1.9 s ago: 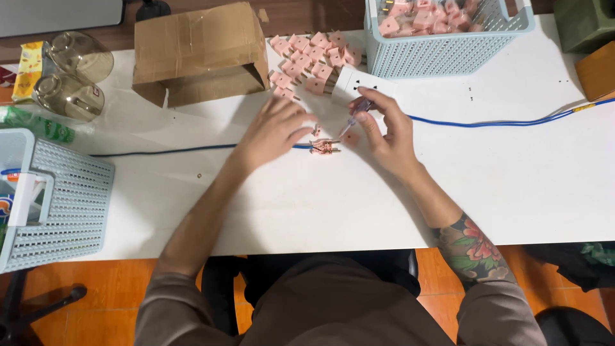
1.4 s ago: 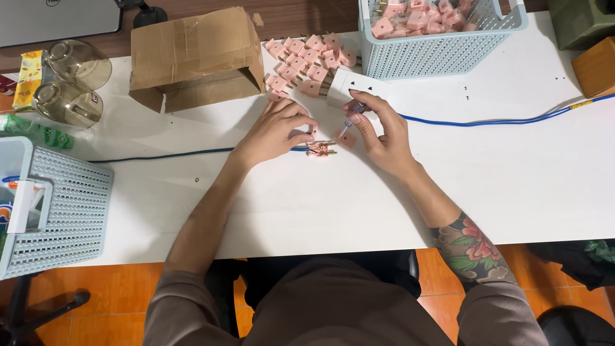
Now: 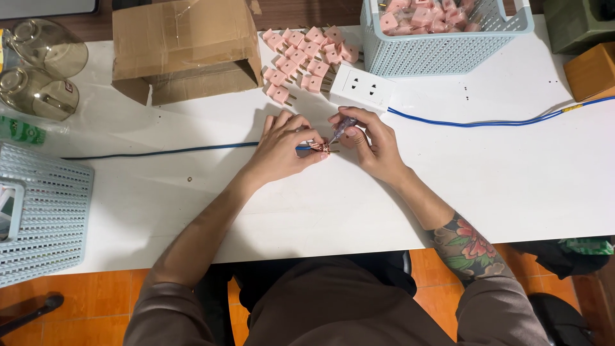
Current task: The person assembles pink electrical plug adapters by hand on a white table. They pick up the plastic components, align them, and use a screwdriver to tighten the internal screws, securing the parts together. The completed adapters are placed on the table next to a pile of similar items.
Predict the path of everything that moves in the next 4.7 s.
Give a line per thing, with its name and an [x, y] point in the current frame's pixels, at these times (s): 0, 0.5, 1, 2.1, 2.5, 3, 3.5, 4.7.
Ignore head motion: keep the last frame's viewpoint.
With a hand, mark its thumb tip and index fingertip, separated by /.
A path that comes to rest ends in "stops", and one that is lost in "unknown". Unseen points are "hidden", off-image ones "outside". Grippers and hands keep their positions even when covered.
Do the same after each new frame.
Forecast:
clear-handled screwdriver: [339, 131] [336, 131] [333, 138] [337, 132] [335, 134] [345, 131] [363, 128] [345, 153]
pink plug cover: [349, 140] [349, 140] [349, 140] [349, 140] [349, 140] [349, 140] [344, 137] [319, 139]
left hand: [323, 157]/[317, 146] [322, 158]/[317, 147] [324, 158]/[315, 149] [324, 156]/[318, 147] [324, 156]/[314, 147] [324, 158]/[317, 147] [309, 160]/[307, 141] [316, 153]/[307, 130]
right hand: [347, 129]/[341, 109] [340, 135]/[336, 114] [328, 145]/[326, 124] [330, 136]/[331, 119] [340, 129]/[328, 113] [348, 124]/[352, 111] [344, 148]/[352, 129] [327, 152]/[323, 133]

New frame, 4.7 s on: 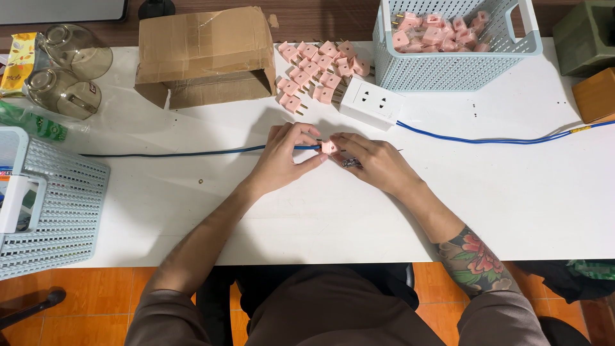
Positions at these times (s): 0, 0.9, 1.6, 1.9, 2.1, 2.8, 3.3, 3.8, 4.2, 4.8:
clear-handled screwdriver: [354, 162] [349, 151] [341, 151] [341, 149] [345, 141] [344, 149] [346, 149] [355, 144] [364, 142] [339, 146]
pink plug body with brass pins: [327, 149] [303, 120] [311, 128] [315, 135] [321, 141] [325, 142] [325, 143] [326, 145] [320, 138] [297, 122]
pink plug cover: [329, 147] [302, 119] [310, 128] [314, 135] [320, 141] [324, 141] [324, 142] [326, 145] [319, 138] [296, 120]
dark blue cable: [197, 154] [189, 142] [185, 145] [188, 146] [190, 149] [194, 150] [196, 150] [193, 151] [191, 151] [187, 163]
left hand: [326, 161]/[317, 138] [299, 127]/[298, 115] [305, 133]/[309, 118] [308, 138]/[314, 125] [316, 144]/[321, 132] [318, 149]/[325, 137] [319, 148]/[324, 138] [322, 149]/[326, 141] [308, 137]/[315, 138] [290, 121]/[291, 114]
right hand: [336, 160]/[333, 142] [332, 144]/[328, 140] [325, 154]/[325, 146] [331, 155]/[330, 146] [330, 145]/[330, 136] [323, 150]/[325, 136] [325, 150]/[325, 139] [329, 141]/[330, 122] [343, 126]/[339, 113] [323, 142]/[325, 136]

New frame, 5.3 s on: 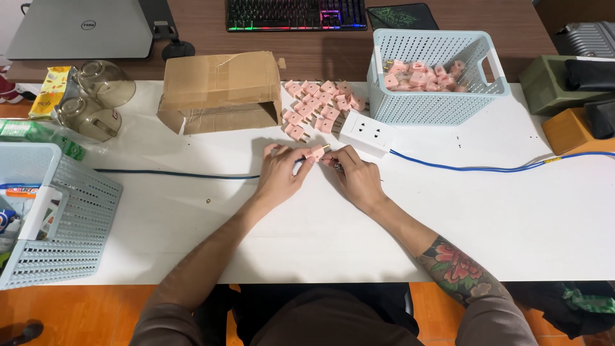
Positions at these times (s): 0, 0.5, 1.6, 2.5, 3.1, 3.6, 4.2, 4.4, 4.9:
clear-handled screwdriver: [340, 167] [337, 171] [348, 157] [342, 167] [330, 161] [328, 163] [333, 167] [333, 167] [332, 158]
pink plug body with brass pins: [317, 153] [319, 158] [321, 163] [306, 144] [307, 146] [307, 146] [307, 146] [306, 145] [305, 140]
pink plug cover: [317, 152] [319, 158] [321, 162] [305, 143] [306, 145] [306, 145] [306, 145] [305, 144] [303, 140]
left hand: [313, 161]/[310, 153] [319, 167]/[318, 156] [317, 172]/[318, 161] [305, 152]/[300, 144] [306, 154]/[301, 146] [306, 154]/[302, 145] [307, 154]/[302, 146] [304, 154]/[300, 143] [303, 151]/[297, 142]
right hand: [329, 164]/[330, 162] [328, 168]/[331, 165] [330, 165]/[340, 153] [338, 167]/[341, 162] [339, 172]/[338, 168] [340, 174]/[336, 171] [336, 171]/[336, 168] [337, 171]/[337, 166] [339, 166]/[338, 162]

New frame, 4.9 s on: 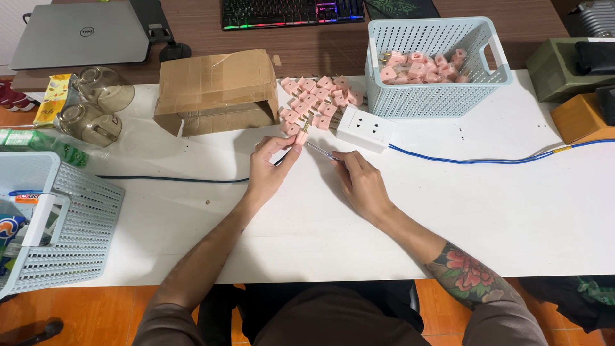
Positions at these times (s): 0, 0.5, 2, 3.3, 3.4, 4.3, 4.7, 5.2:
clear-handled screwdriver: [330, 155] [329, 154] [334, 158] [338, 158] [337, 159] [329, 161] [341, 160] [334, 161]
left hand: [300, 149]/[294, 140] [303, 154]/[299, 148] stops
right hand: [337, 162]/[336, 159] [335, 155]/[330, 157] [332, 161]/[330, 157] [332, 163]/[335, 156] [332, 162]/[332, 156] [330, 164]/[325, 166] [335, 165]/[338, 159] [332, 165]/[330, 165]

